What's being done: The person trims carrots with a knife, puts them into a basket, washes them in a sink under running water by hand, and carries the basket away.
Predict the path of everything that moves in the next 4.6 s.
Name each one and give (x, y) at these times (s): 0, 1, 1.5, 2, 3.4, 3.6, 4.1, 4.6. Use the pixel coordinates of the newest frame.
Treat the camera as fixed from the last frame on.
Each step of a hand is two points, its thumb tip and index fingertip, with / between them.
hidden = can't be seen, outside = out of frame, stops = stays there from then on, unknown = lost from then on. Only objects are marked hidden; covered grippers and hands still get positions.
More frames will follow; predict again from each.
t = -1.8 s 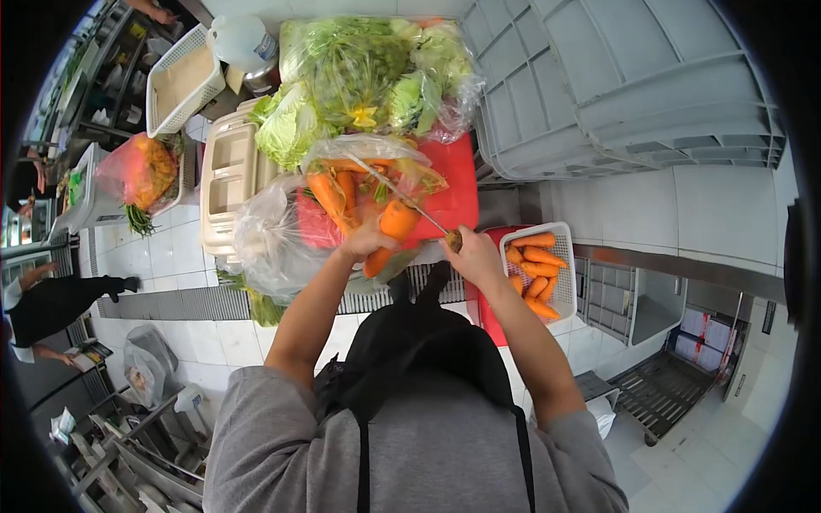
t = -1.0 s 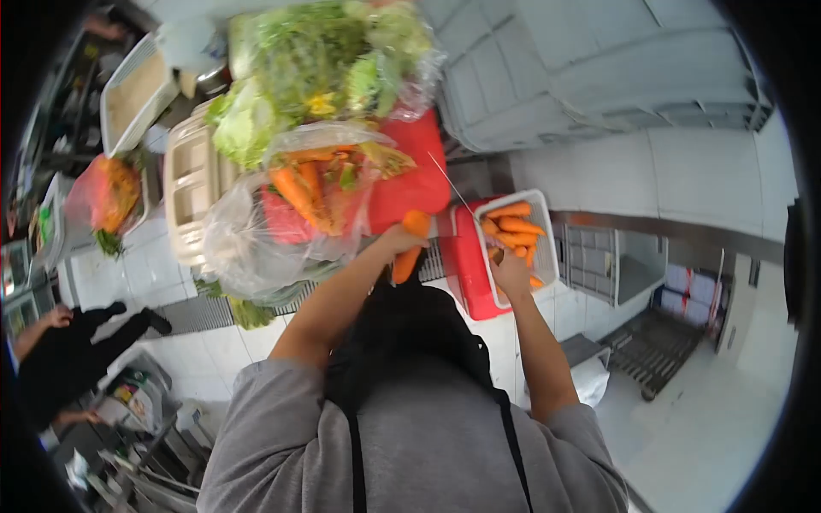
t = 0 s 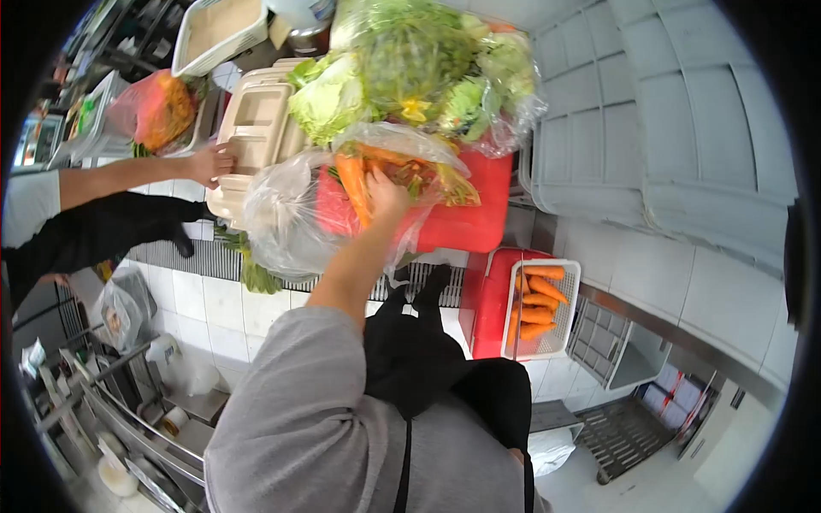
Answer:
kitchen knife with yellow-brown handle: (517, 331) (504, 305) (463, 227) (367, 195) (549, 410) (533, 370) (504, 287) (511, 307)
slender carrot: hidden (404, 193) (392, 211) (392, 205) (530, 288) stops
long carrot: hidden hidden hidden hidden hidden hidden (384, 186) (416, 186)
left hand: (393, 187)/(374, 167) (415, 190)/(414, 202) (406, 231)/(395, 201) (393, 231)/(391, 208) (460, 215)/(463, 209) (392, 206)/(391, 204) (391, 179)/(368, 176) (429, 176)/(422, 171)
right hand: (499, 369)/(508, 373) (496, 355)/(508, 355) (469, 265)/(487, 258) (419, 247)/(435, 229) (519, 423)/(519, 428) (514, 401)/(522, 403) (506, 345)/(518, 346) (505, 359)/(515, 360)

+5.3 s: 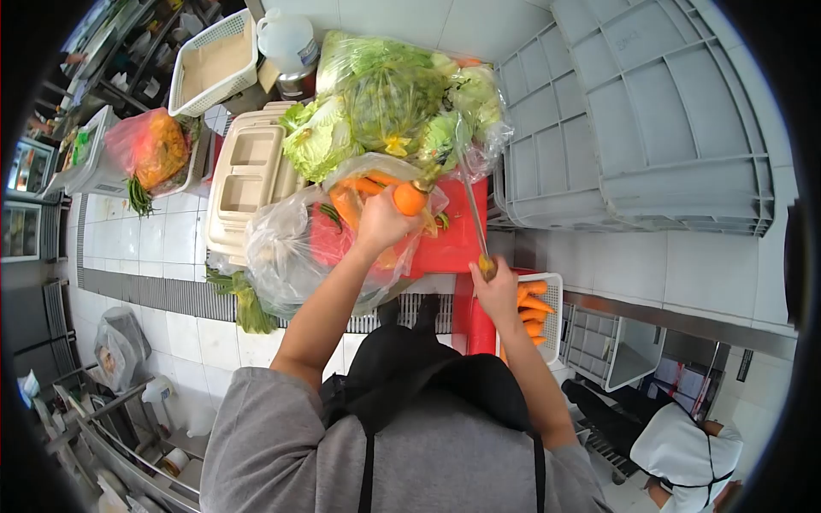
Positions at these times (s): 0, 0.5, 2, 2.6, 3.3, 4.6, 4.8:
kitchen knife with yellow-brown handle: (476, 221) (388, 216) (528, 398) (529, 391) (499, 335) (459, 250) (459, 250)
long carrot: (402, 212) (384, 236) (528, 359) (528, 359) (528, 359) hidden hidden
left hand: (419, 216)/(403, 194) (395, 244)/(384, 222) (396, 337)/(390, 330) (369, 360)/(367, 357) (326, 165)/(316, 151) (329, 202)/(317, 204) (329, 199)/(316, 204)
right hand: (472, 265)/(486, 260) (428, 254)/(434, 246) (525, 433)/(528, 437) (528, 422)/(529, 427) (502, 375)/(513, 375) (453, 99)/(460, 99) (463, 46)/(468, 49)

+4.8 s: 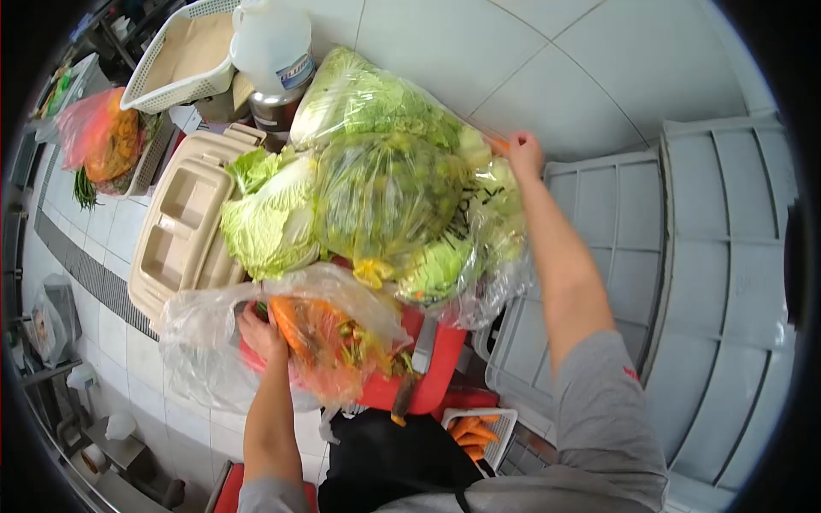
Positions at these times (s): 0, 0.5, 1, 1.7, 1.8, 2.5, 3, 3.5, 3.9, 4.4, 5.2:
kitchen knife with yellow-brown handle: (417, 362) (417, 362) (417, 362) (417, 362) (417, 362) (415, 343) (381, 367) (353, 349) (375, 325) (439, 379) (477, 472)
long tapered carrot: (498, 145) (493, 149) (519, 119) (397, 396) (400, 397) (309, 433) (322, 390) (330, 384) (307, 388) (440, 464) hidden
left hand: (268, 305)/(252, 305) (269, 303)/(253, 304) (270, 305)/(255, 301) (298, 356)/(291, 340) (330, 348)/(316, 326) (330, 432)/(310, 413) (333, 408)/(317, 393) (335, 403)/(319, 388) (330, 372)/(321, 365) (419, 458)/(412, 452) (397, 413)/(399, 409)
right hand: (512, 134)/(516, 138) (490, 156)/(511, 148) (502, 145)/(513, 146) (400, 427)/(422, 409) (399, 431)/(421, 412) (399, 392)/(432, 376) (404, 454)/(414, 440) (381, 435)/(392, 419) (380, 398)/(399, 378) (441, 471)/(455, 453) (453, 509)/(457, 510)

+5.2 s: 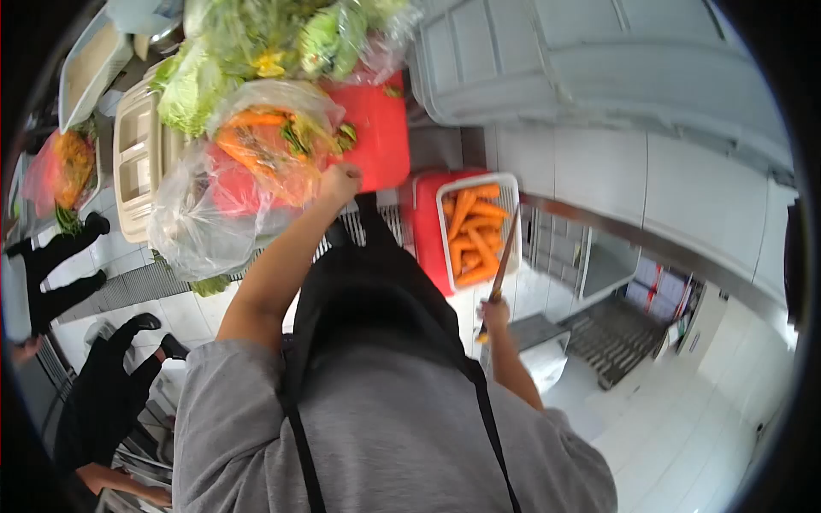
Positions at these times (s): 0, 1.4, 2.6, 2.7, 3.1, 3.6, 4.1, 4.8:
kitchen knife with yellow-brown handle: (504, 263) (331, 160) (327, 181) (330, 182) (375, 170) (378, 152) (380, 125) (287, 154)
large carrot with green stem: hidden (216, 154) (216, 154) (216, 154) (225, 154) (200, 143) (113, 137) (259, 171)
clear yellowish plastic bag: (276, 139) (276, 139) (276, 139) (276, 139) (276, 139) (251, 134) (240, 138) (240, 138)
left hand: (356, 181)/(358, 178) (252, 148)/(230, 151) (249, 145)/(247, 142) (252, 165)/(252, 165) (251, 157)/(255, 149) (226, 138)/(224, 117) (132, 124)/(143, 103) (278, 190)/(265, 187)
right hand: (482, 300)/(487, 301) (383, 186)/(390, 173) (385, 194)/(390, 180) (389, 194)/(395, 181) (419, 196)/(425, 184) (420, 192)/(427, 178) (417, 180)/(426, 167) (336, 171)/(345, 153)

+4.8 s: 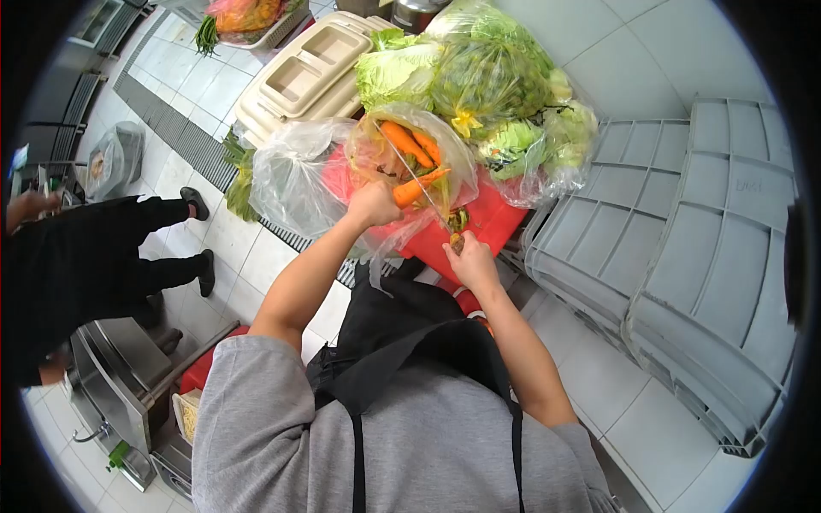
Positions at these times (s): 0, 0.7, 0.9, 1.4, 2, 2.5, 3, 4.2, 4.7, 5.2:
kitchen knife with yellow-brown handle: (431, 203) (409, 164) (425, 173) (441, 191) (404, 170) (404, 208) (424, 222) stops
large carrot with green stem: (404, 194) (392, 166) (375, 167) (367, 170) (367, 170) (327, 173) (321, 238) (460, 256) (471, 367) hidden
small carrot tip: (437, 174) (530, 212) (530, 212) (530, 212) (530, 212) (530, 212) (527, 208) (397, 152) stops
left hand: (395, 215)/(386, 203) (386, 183)/(380, 165) (379, 176)/(375, 154) (376, 157)/(368, 154) (375, 161)/(365, 157) (336, 164)/(327, 159) (328, 233)/(324, 226) (441, 264)/(442, 259) (402, 260)/(402, 254) (413, 161)/(415, 160)
right hand: (448, 245)/(463, 239) (424, 205)/(435, 199) (435, 217)/(447, 211) (427, 237)/(438, 229) (410, 219)/(416, 213) (422, 229)/(434, 219) (515, 217)/(518, 214) (446, 264)/(464, 252) (484, 371)/(489, 368) (452, 233)/(457, 214)

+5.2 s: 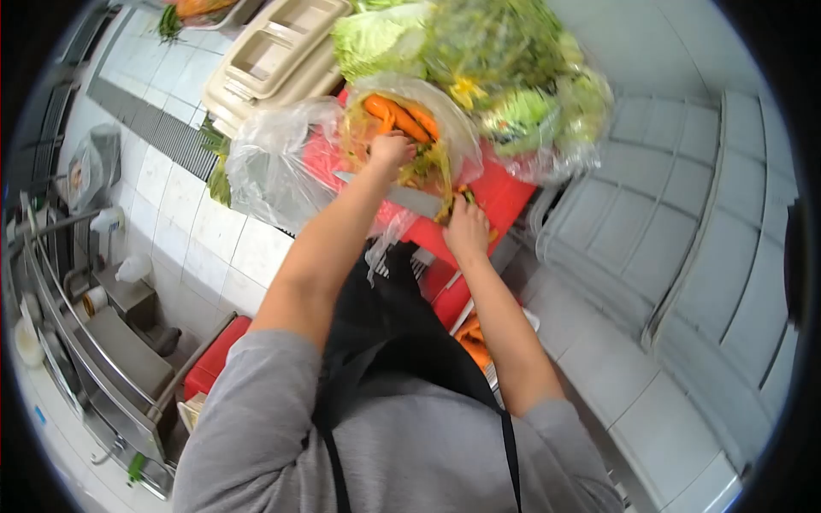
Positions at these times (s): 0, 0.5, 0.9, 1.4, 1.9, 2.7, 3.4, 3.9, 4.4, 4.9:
kitchen knife with yellow-brown handle: (421, 203) (433, 207) (474, 234) (422, 184) (398, 137) (509, 204) (515, 263) (477, 218) (486, 213) (483, 206)
medium carrot: (394, 117) (397, 122) (385, 145) (380, 185) (403, 181) (445, 292) hidden hidden hidden hidden
small carrot: (422, 119) (422, 119) (422, 119) (422, 119) (422, 119) (422, 119) (422, 119) (435, 128) (423, 129) (447, 156)
left hand: (407, 138)/(409, 136) (395, 103)/(390, 112) (408, 140)/(399, 147) (386, 206)/(375, 196) (398, 202)/(386, 181) (444, 308)/(444, 300) (405, 147)/(408, 138) (436, 122)/(435, 123) (404, 90)/(412, 93) (450, 167)/(413, 140)
right hand: (455, 218)/(460, 197) (462, 233)/(469, 203) (519, 288)/(529, 266) (458, 244)/(471, 228) (431, 191)/(444, 176) (520, 269)/(533, 263) (504, 332)/(519, 325) (484, 271)/(495, 274) (488, 261)/(497, 267) (483, 252)/(495, 256)

